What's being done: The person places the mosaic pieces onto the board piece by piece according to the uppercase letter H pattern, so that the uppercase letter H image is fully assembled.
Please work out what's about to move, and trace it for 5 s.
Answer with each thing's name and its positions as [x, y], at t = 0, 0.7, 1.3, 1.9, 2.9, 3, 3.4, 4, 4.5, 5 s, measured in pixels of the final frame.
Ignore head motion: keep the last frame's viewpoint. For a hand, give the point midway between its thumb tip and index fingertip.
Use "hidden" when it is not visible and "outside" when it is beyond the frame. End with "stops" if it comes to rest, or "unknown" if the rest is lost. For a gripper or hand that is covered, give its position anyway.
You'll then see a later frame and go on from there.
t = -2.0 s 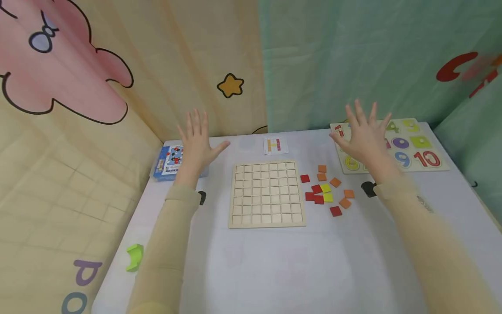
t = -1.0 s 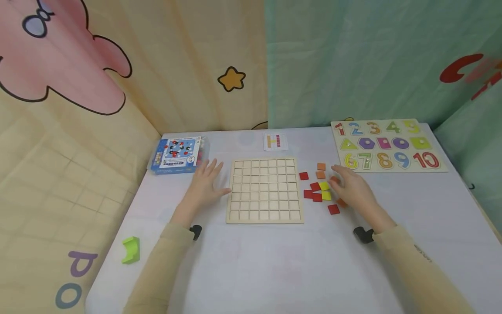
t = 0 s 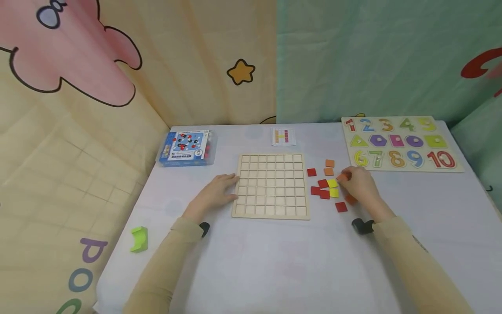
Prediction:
orange square tile: [344, 175] [316, 166] [260, 170] [252, 170] stops
right hand: [340, 178] [313, 168] [257, 168] [249, 171] [251, 170] [251, 170] [277, 171] [355, 187] [355, 193] [354, 197]

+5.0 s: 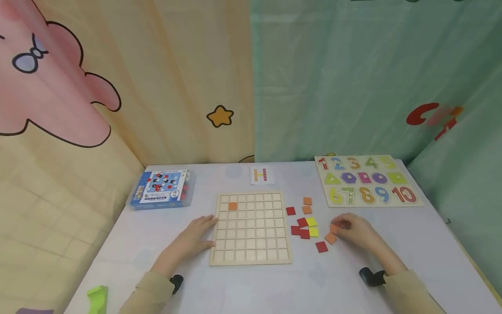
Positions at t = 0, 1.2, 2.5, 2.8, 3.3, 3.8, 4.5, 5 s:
orange square tile: [334, 229] [255, 208] [232, 215] stops
right hand: [333, 230] [252, 210] [230, 216] [231, 216] [262, 217] [326, 229] [329, 238] [329, 240]

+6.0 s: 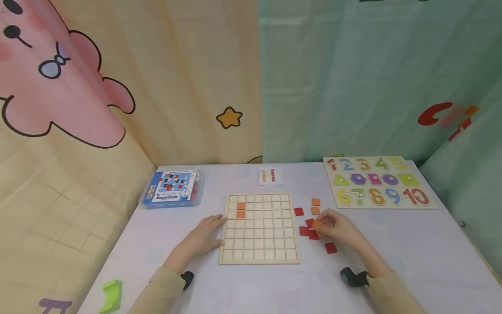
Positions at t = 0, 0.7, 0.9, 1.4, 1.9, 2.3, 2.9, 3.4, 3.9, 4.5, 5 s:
orange square tile: [317, 225] [242, 218] [240, 220] stops
orange square tile: [315, 201] [315, 201] [315, 201] [315, 201] [315, 201] [315, 202] [315, 202] [315, 202] [312, 203] [244, 223] [238, 231]
right hand: [314, 227] [243, 219] [238, 221] [239, 224] [251, 213] [301, 194] [315, 201] [315, 202] [308, 201] [244, 224] [236, 231]

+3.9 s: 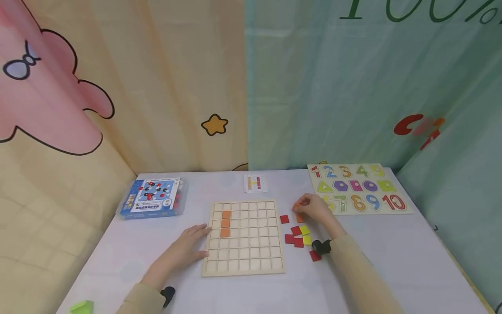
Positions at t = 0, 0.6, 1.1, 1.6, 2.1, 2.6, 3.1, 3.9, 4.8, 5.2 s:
orange square tile: [298, 209] [230, 232] [224, 240] stops
orange square tile: [301, 219] [301, 219] [301, 219] [301, 219] [301, 218] [300, 216] [300, 216] [289, 219] [223, 248] [222, 249]
right hand: [294, 208] [230, 234] [221, 241] [222, 240] [272, 217] [298, 215] [298, 217] [288, 219] [220, 249] [221, 250]

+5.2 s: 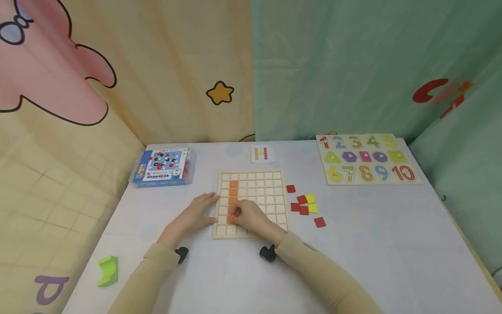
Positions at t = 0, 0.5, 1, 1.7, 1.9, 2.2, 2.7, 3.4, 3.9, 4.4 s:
yellow square tile: [311, 199] [311, 199] [311, 199] [311, 199] [311, 199] [310, 200] [311, 200] [312, 201] [311, 202] [271, 193]
right hand: [230, 220] [230, 221] [237, 218] [307, 196] [310, 195] [309, 198] [309, 200] [309, 203] [309, 201] [271, 192]

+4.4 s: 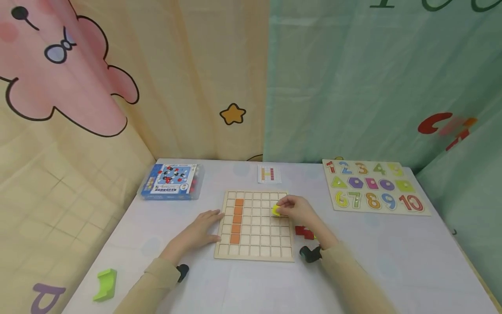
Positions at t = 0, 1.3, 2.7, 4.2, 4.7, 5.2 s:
yellow square tile: [276, 211] [246, 219] stops
yellow square tile: [318, 232] [318, 232] [318, 232] [301, 224] [261, 220] [256, 219]
right hand: [276, 210] [244, 220] [316, 230] [299, 225] [259, 221] [254, 219]

